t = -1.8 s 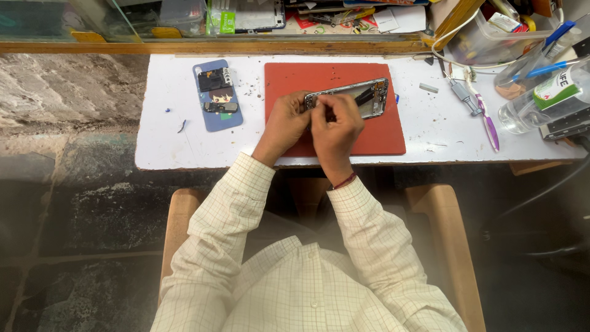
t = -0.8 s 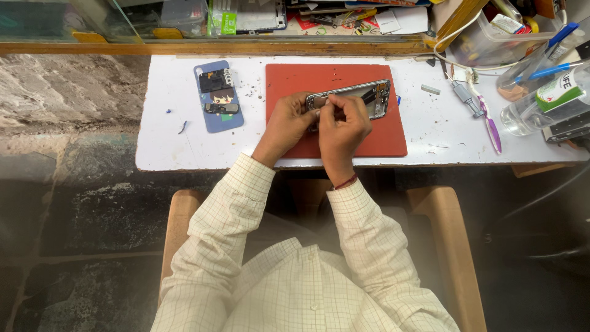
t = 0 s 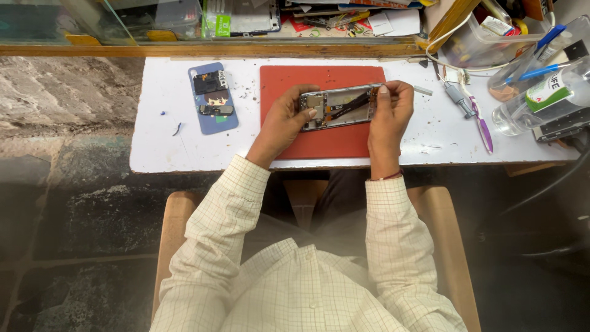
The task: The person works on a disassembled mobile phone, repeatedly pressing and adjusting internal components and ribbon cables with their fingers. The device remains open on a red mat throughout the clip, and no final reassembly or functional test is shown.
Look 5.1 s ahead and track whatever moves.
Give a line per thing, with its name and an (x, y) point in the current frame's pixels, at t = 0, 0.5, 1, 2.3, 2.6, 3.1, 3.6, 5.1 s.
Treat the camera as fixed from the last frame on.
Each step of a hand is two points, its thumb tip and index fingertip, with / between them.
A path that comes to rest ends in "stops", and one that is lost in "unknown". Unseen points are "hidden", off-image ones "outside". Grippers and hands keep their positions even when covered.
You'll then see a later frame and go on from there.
left hand: (315, 112)/(318, 91) (317, 94)/(313, 88) (310, 94)/(312, 92) (230, 60)/(242, 68) (287, 93)/(263, 85) (346, 90)/(338, 90) (343, 87)/(342, 88) (340, 85)/(337, 86)

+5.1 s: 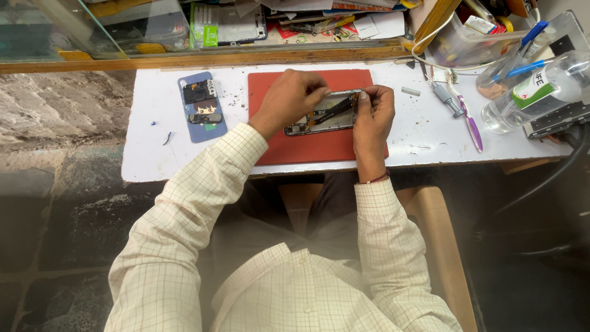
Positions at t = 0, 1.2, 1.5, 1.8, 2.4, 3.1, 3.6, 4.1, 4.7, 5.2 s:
left hand: (325, 91)/(322, 91) (328, 100)/(325, 98) (329, 95)/(325, 94) (291, 60)/(284, 70) (296, 113)/(296, 103) (298, 116)/(300, 104) (298, 116)/(300, 112) stops
right hand: (362, 93)/(364, 91) (363, 93)/(365, 92) (364, 93)/(365, 91) (364, 93)/(365, 92) (376, 93)/(377, 93) (329, 103)/(329, 102) (299, 111)/(298, 107) (293, 113)/(292, 109) stops

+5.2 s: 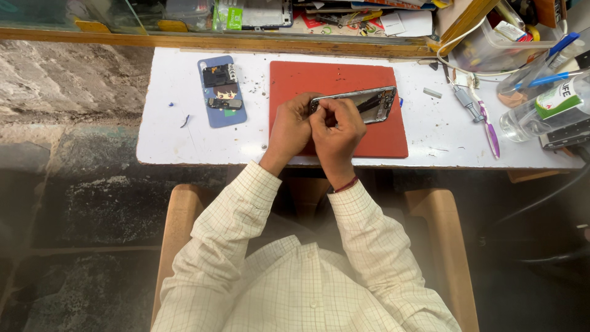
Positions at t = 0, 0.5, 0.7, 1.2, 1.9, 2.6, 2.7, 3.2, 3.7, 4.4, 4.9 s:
open smartphone chassis with exposed circuitry: (353, 108) (354, 108) (353, 109) (354, 108) (354, 107) (352, 109) (351, 109) (349, 112) (351, 112) (340, 97) (331, 95)
left hand: (323, 107)/(328, 104) (325, 109)/(328, 102) (323, 108)/(328, 104) (323, 109)/(328, 107) (322, 108)/(327, 104) (322, 95)/(320, 87) (319, 93)/(319, 89) (300, 77)/(301, 78) (316, 103)/(310, 98) (284, 57)/(331, 48) (280, 49)/(339, 48)
right hand: (322, 107)/(323, 102) (329, 107)/(330, 104) (320, 108)/(321, 104) (322, 108)/(323, 104) (320, 107)/(320, 104) (401, 90)/(402, 90) (400, 90)/(402, 90) (399, 91)/(401, 91) (398, 91)/(400, 91) (386, 102)/(387, 100) (339, 62)/(340, 61)

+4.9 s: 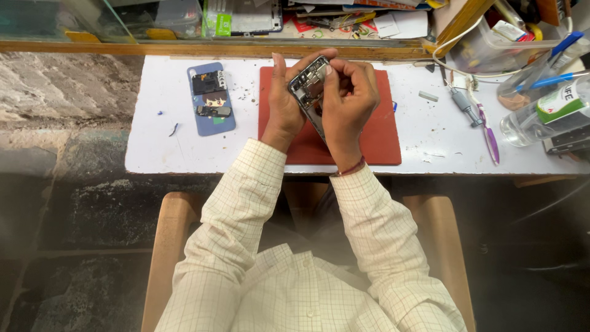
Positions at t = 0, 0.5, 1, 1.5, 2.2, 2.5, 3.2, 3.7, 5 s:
left hand: (271, 55)/(331, 53) (280, 58)/(329, 53) (281, 59)/(328, 54) (281, 59)/(328, 54) (283, 61)/(329, 54) (283, 61)/(328, 54) (287, 62)/(329, 53) stops

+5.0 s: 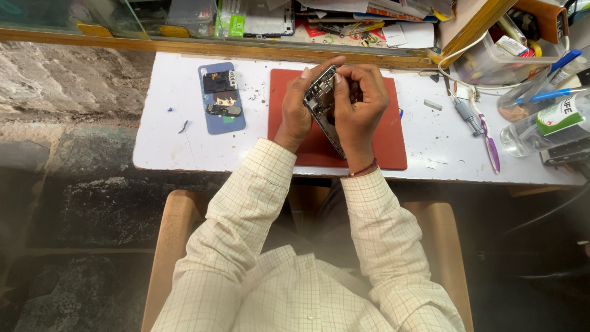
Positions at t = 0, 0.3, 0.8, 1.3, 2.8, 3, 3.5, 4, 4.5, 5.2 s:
open smartphone chassis with exposed circuitry: (336, 109) (335, 108) (335, 107) (334, 108) (347, 106) (347, 105) (343, 104) stops
left hand: (303, 68)/(340, 59) (302, 69)/(340, 59) (304, 70)/(340, 60) (305, 73)/(340, 61) (325, 74)/(322, 68) (325, 72)/(322, 66) (325, 74)/(320, 73) (322, 73)/(318, 77) (320, 73)/(314, 75) (316, 81)/(307, 82)
right hand: (339, 74)/(338, 72) (339, 75)/(338, 72) (336, 77)/(334, 73) (336, 78)/(334, 77) (365, 94)/(365, 91) (364, 95)/(365, 92) (360, 96)/(360, 93) (357, 96)/(358, 93) (357, 95)/(359, 92) (355, 91)/(357, 90)

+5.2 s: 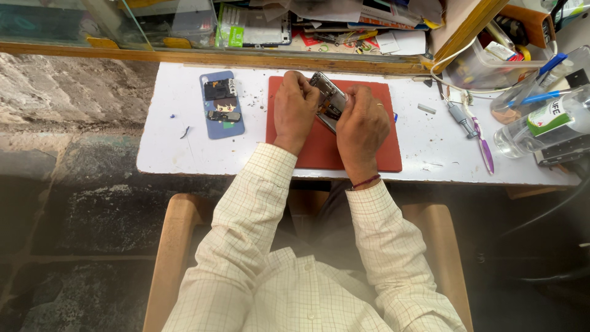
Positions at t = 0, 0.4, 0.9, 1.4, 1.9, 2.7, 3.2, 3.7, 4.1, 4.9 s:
open smartphone chassis with exposed circuitry: (336, 109) (344, 106) (349, 103) (345, 105) (349, 103) (353, 105) (344, 110) (331, 107) stops
left hand: (311, 85)/(303, 87) (313, 81)/(307, 80) (305, 77)/(306, 76) (304, 73)/(305, 73) (274, 86)/(275, 84) (87, 126)/(113, 126) (306, 62)/(349, 60) (293, 57)/(339, 60) (298, 61)/(342, 59) (298, 63)/(341, 57)
right hand: (349, 94)/(350, 93) (360, 93)/(362, 92) (369, 95)/(372, 94) (365, 97)/(368, 94) (373, 95)/(376, 93) (379, 95)/(381, 95) (364, 97)/(365, 96) (337, 72)/(339, 71) (334, 75)/(335, 72) (330, 77)/(330, 75)

